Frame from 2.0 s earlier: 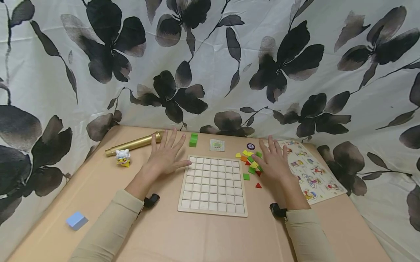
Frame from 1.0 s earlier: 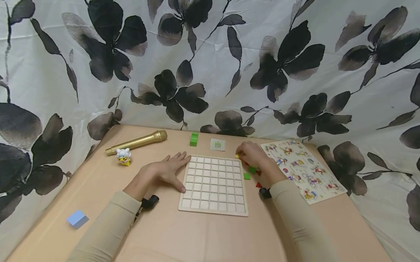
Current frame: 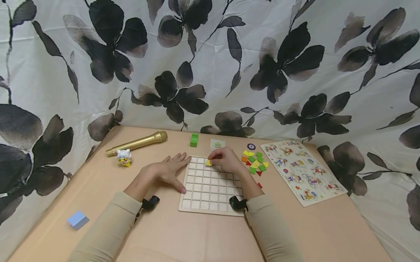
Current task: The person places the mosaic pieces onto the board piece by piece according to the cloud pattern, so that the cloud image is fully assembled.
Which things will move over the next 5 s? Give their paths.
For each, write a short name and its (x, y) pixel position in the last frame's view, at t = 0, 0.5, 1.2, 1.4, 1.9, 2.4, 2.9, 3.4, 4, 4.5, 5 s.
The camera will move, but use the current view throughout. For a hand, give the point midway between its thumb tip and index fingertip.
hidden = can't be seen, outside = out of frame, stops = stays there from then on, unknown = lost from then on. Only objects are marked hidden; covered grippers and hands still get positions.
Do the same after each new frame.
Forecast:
orange square mosaic piece: (244, 159) (244, 159) (244, 159) (244, 159) (243, 158) (245, 151) (229, 145) (216, 164) (215, 167) stops
right hand: (208, 161) (206, 166) (238, 148) (241, 153) (240, 158) (244, 148) (230, 146) (216, 165) (215, 168) (234, 144) (243, 151)

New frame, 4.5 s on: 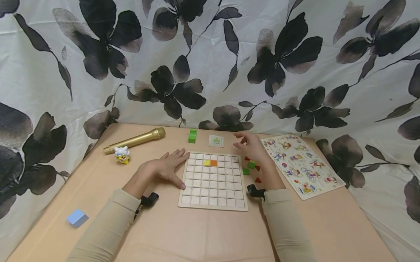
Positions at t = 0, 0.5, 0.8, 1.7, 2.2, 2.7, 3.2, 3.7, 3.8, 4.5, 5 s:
yellow mosaic piece: (244, 148) (244, 148) (244, 148) (234, 148) (221, 160) (220, 163) stops
yellow mosaic piece: (249, 149) (249, 149) (249, 149) (249, 149) (249, 149) (249, 149) (249, 149) (249, 149) (249, 149) (248, 151) (224, 151)
right hand: (233, 139) (242, 146) (240, 150) (233, 147) (219, 160) (219, 164) (223, 152) (247, 142) (247, 144) (246, 151) (223, 150)

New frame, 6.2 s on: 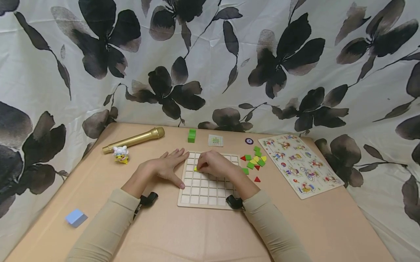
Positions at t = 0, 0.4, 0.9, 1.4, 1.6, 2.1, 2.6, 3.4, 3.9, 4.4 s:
green square mosaic piece: (248, 157) (248, 157) (248, 157) (248, 157) (248, 157) (248, 155) (240, 144) (209, 162) (205, 168) (206, 169)
right hand: (196, 172) (200, 164) (235, 144) (245, 154) (245, 156) (247, 152) (239, 144) (208, 162) (205, 170) (206, 169)

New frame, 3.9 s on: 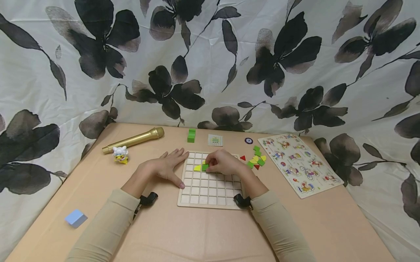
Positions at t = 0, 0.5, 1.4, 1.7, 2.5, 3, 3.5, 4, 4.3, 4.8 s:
green square mosaic piece: (257, 150) (257, 150) (257, 150) (257, 150) (256, 152) (252, 154) (227, 151) (213, 168) stops
right hand: (205, 170) (206, 168) (253, 141) (253, 146) (252, 150) (249, 147) (226, 152) (212, 170) (211, 171) (216, 161)

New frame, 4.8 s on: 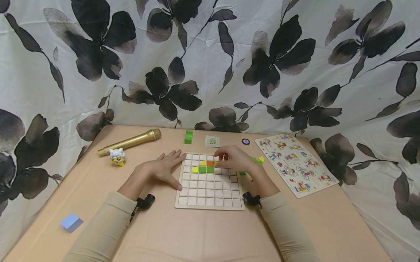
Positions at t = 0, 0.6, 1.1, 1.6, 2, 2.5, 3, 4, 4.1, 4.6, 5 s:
green square mosaic piece: (255, 159) (255, 159) (253, 160) (253, 160) (252, 154) (231, 157) (220, 168) (218, 171) stops
right hand: (214, 162) (246, 150) (250, 161) (252, 161) (252, 152) (232, 158) (220, 170) (224, 163) (230, 156) (257, 150) (260, 158)

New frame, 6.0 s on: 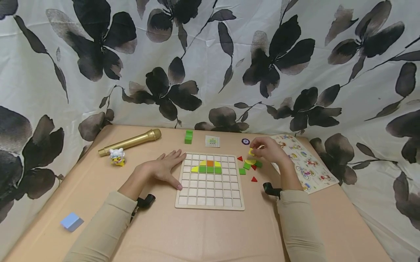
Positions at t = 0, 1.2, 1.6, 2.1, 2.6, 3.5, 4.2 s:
yellow mosaic piece: (251, 152) (224, 170) (225, 171) (225, 171) (225, 171) (225, 171) hidden
yellow mosaic piece: (248, 162) (248, 162) (248, 162) (248, 162) (247, 161) (232, 153) (196, 173)
right hand: (250, 151) (223, 172) (224, 167) (242, 150) (246, 161) (230, 152) (194, 171)

